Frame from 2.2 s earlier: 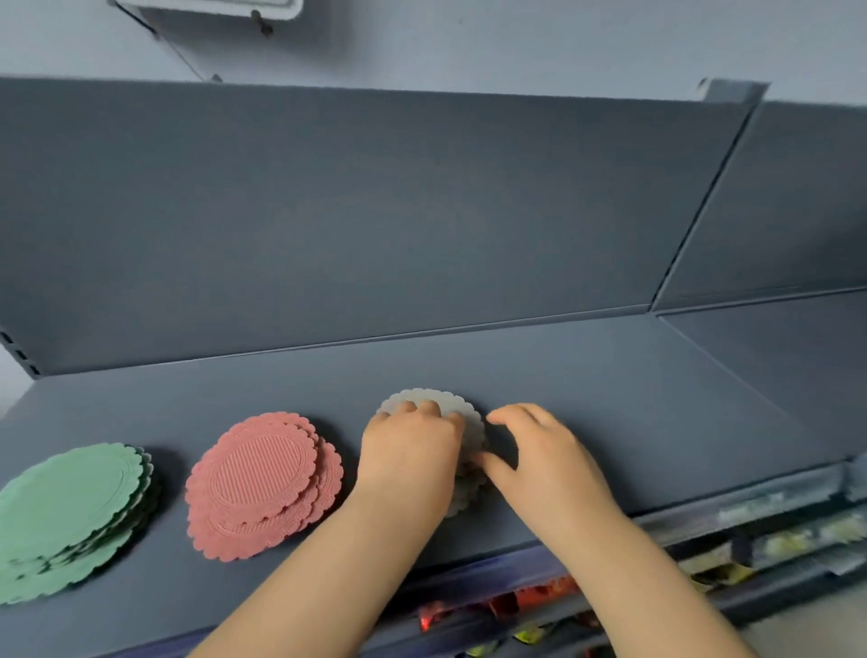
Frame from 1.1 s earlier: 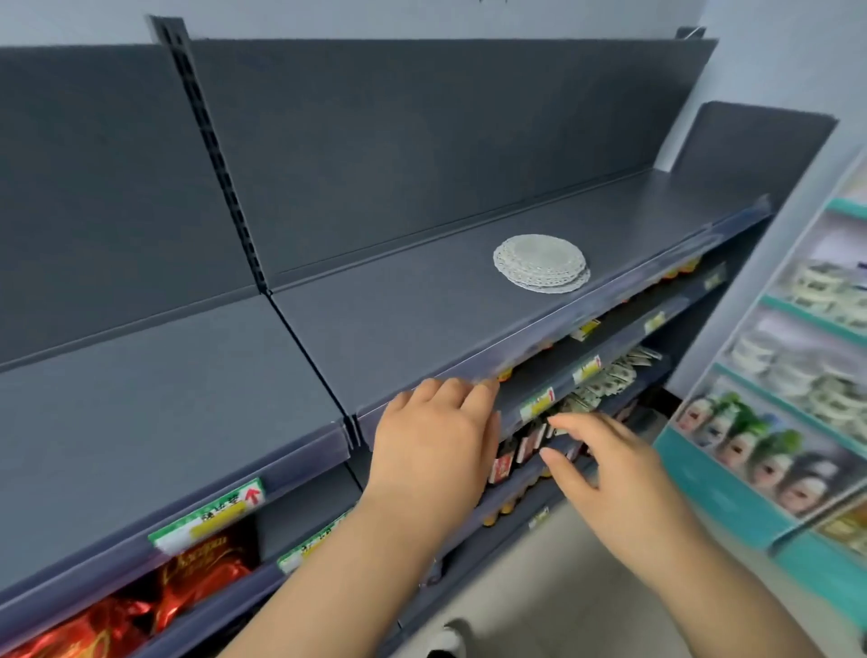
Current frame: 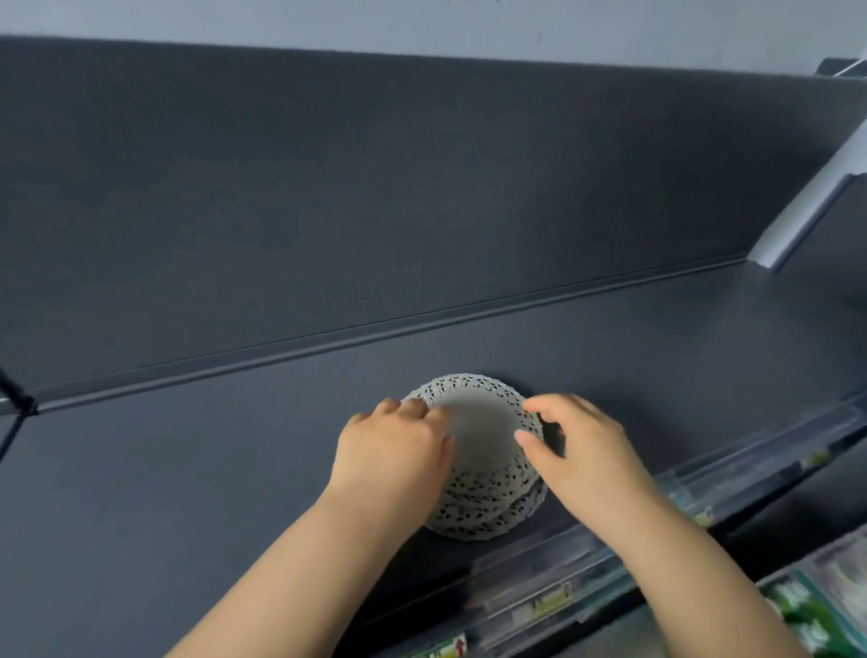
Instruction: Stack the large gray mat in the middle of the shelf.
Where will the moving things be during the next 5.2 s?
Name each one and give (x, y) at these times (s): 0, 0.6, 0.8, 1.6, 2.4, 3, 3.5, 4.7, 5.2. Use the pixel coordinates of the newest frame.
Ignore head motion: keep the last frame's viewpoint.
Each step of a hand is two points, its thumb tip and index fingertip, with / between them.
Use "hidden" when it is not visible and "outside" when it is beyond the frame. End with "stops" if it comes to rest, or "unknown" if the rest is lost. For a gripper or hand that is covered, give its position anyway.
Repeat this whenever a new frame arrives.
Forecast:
stack of large gray lace mats: (474, 454) (478, 445) (481, 443) (472, 439) (101, 551) outside outside outside outside
left hand: (446, 424)/(445, 405) (444, 428)/(432, 411) (440, 433)/(433, 416) (449, 446)/(387, 407) (7, 637)/outside unknown
right hand: (517, 427)/(517, 396) (513, 397)/(518, 377) (499, 412)/(506, 411) (513, 436)/(521, 405) (184, 590)/(180, 538) outside outside outside outside

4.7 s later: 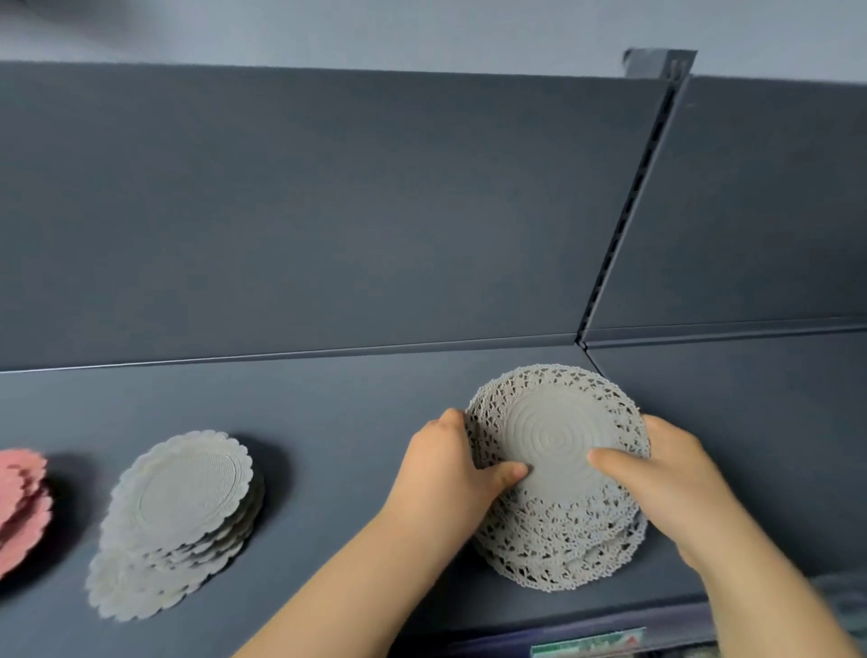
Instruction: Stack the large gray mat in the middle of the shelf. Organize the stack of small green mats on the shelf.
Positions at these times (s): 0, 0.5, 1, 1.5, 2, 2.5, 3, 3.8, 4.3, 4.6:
stack of large gray lace mats: (557, 468) (566, 487) (549, 487) (555, 477) (555, 477) (555, 477) hidden hidden hidden hidden
left hand: (529, 462)/(474, 435) (539, 468)/(533, 393) (517, 471)/(518, 460) (422, 602)/(423, 571) outside outside outside outside outside outside
right hand: (593, 460)/(581, 431) (591, 464)/(617, 458) (581, 473)/(599, 416) (482, 597)/(468, 531) outside/(46, 653) outside outside outside outside outside

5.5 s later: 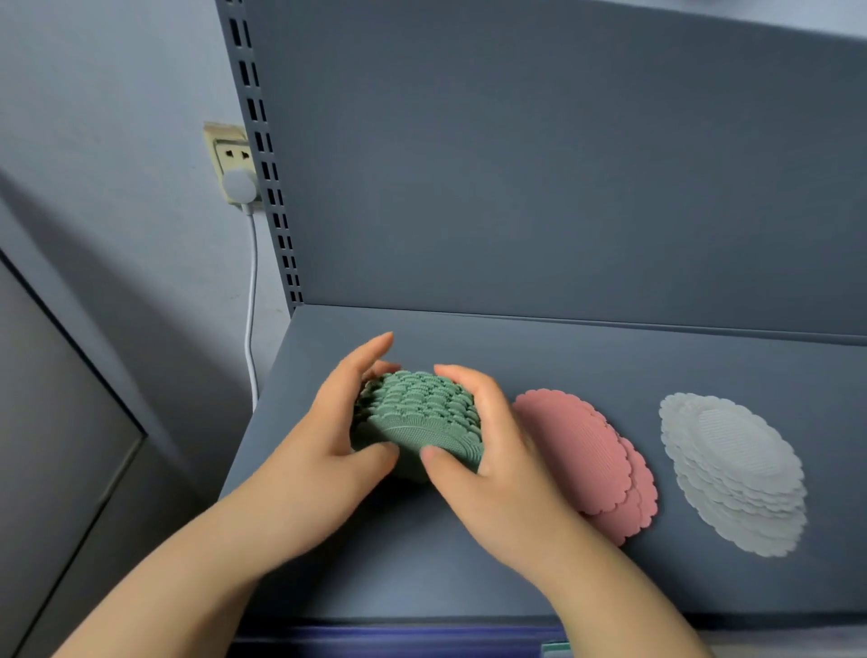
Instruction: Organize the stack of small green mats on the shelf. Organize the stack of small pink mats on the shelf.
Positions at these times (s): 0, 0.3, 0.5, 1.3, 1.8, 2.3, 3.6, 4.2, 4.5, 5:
stack of small green mats: (417, 421) (423, 424) (426, 420) (366, 459) (371, 456) (400, 469) stops
left hand: (388, 447)/(399, 341) (386, 454)/(408, 364) (399, 453)/(417, 381) (350, 450)/(355, 383) (341, 477)/(341, 430) (341, 484)/(361, 466) (566, 439)/(524, 390) (565, 435)/(522, 387) (567, 434)/(527, 377) (581, 456)/(501, 364)
right hand: (423, 449)/(426, 367) (429, 448)/(434, 357) (437, 446)/(435, 358) (387, 457)/(391, 420) (383, 449)/(404, 393) (594, 434)/(601, 397) (576, 449)/(582, 416) (580, 453)/(579, 415) (579, 449)/(590, 407) (587, 464)/(603, 390)

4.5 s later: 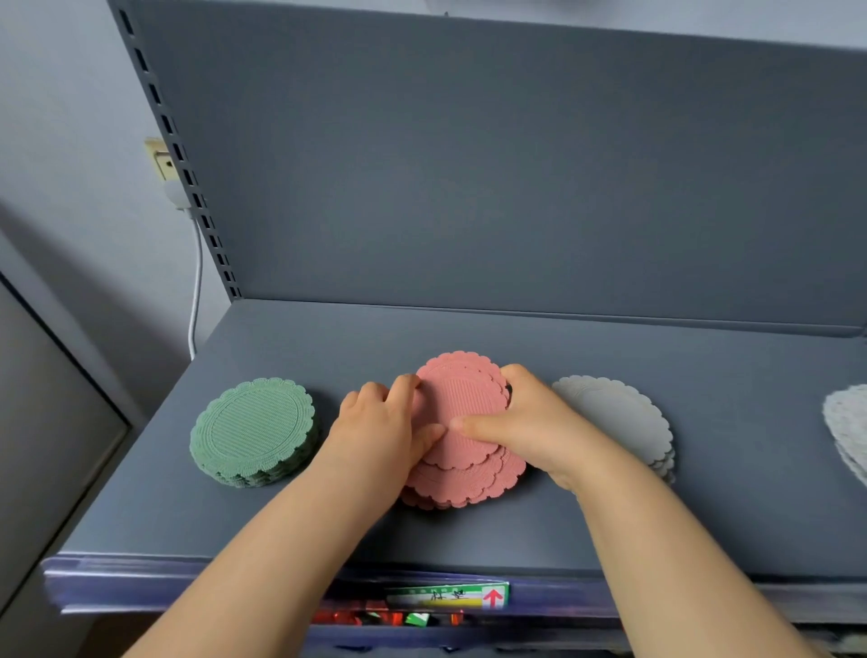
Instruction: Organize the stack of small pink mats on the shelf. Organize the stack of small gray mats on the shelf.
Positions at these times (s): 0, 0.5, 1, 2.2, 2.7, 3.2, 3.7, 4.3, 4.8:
stack of small pink mats: (461, 430) (451, 418) (449, 422) (450, 410) (442, 415) (443, 417) (430, 441) (433, 446) (383, 437)
left hand: (444, 409)/(417, 358) (443, 425)/(386, 345) (441, 443)/(426, 355) (444, 433)/(427, 349) (420, 443)/(410, 366) (416, 429)/(401, 368) (407, 429)/(382, 403) (417, 424)/(412, 420) (506, 410)/(505, 409)
right hand: (446, 421)/(473, 385) (447, 433)/(469, 366) (451, 444)/(457, 377) (438, 429)/(463, 357) (446, 451)/(465, 375) (453, 416)/(461, 377) (442, 431)/(463, 433) (447, 440)/(444, 445) (574, 413)/(563, 391)

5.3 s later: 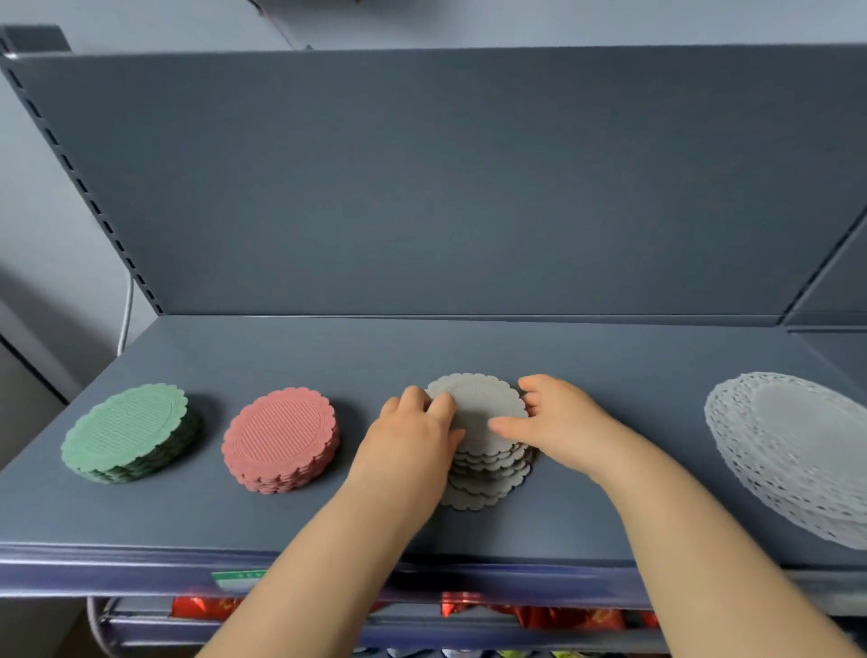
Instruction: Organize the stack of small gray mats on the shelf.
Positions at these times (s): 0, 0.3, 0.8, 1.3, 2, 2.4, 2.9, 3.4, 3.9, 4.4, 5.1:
stack of small gray mats: (478, 438) (487, 435) (477, 428) (477, 427) (473, 428) (477, 384) (475, 408) (467, 410) (476, 416) (470, 455) (466, 454)
left hand: (461, 418)/(447, 406) (459, 411)/(447, 394) (451, 418)/(413, 354) (457, 425)/(407, 355) (459, 434)/(418, 377) (459, 414)/(429, 334) (460, 433)/(444, 349) (441, 436)/(434, 368) (452, 438)/(459, 383) (446, 452)/(436, 411) (440, 465)/(430, 472)
right hand: (484, 427)/(508, 413) (479, 435)/(494, 423) (474, 433)/(505, 393) (477, 431)/(499, 394) (473, 434)/(487, 391) (482, 412)/(498, 339) (476, 427)/(466, 361) (488, 432)/(485, 350) (485, 423)/(487, 380) (481, 440)/(502, 447) (507, 461)/(492, 454)

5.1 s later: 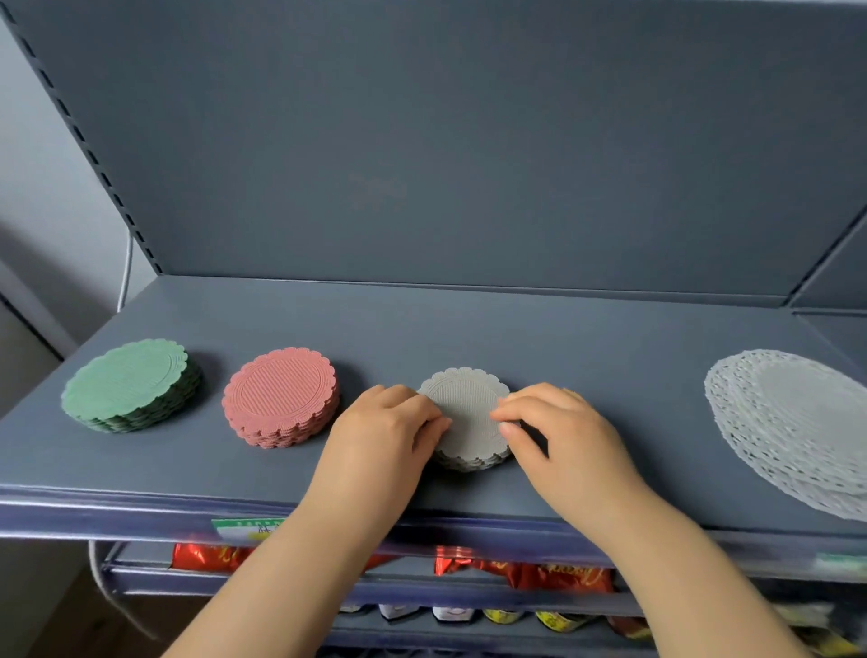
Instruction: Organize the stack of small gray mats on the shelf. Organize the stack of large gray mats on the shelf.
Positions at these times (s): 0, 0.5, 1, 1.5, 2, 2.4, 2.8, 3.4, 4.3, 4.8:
stack of large gray lace mats: (794, 429) (794, 429) (794, 429) (821, 433) (813, 431) (821, 430) (818, 427) (831, 401) outside outside
left hand: (438, 425)/(428, 432) (441, 452)/(426, 444) (563, 405)/(557, 397) (797, 416)/(761, 380) (778, 411)/(753, 366) (786, 408)/(765, 363) (781, 411)/(755, 366) (809, 407)/(729, 367) outside outside
right hand: (505, 424)/(491, 417) (505, 436)/(488, 419) (656, 425)/(631, 400) (859, 427)/(847, 367) (855, 407)/(826, 394) (851, 400)/(830, 385) (859, 395)/(836, 373) outside outside outside

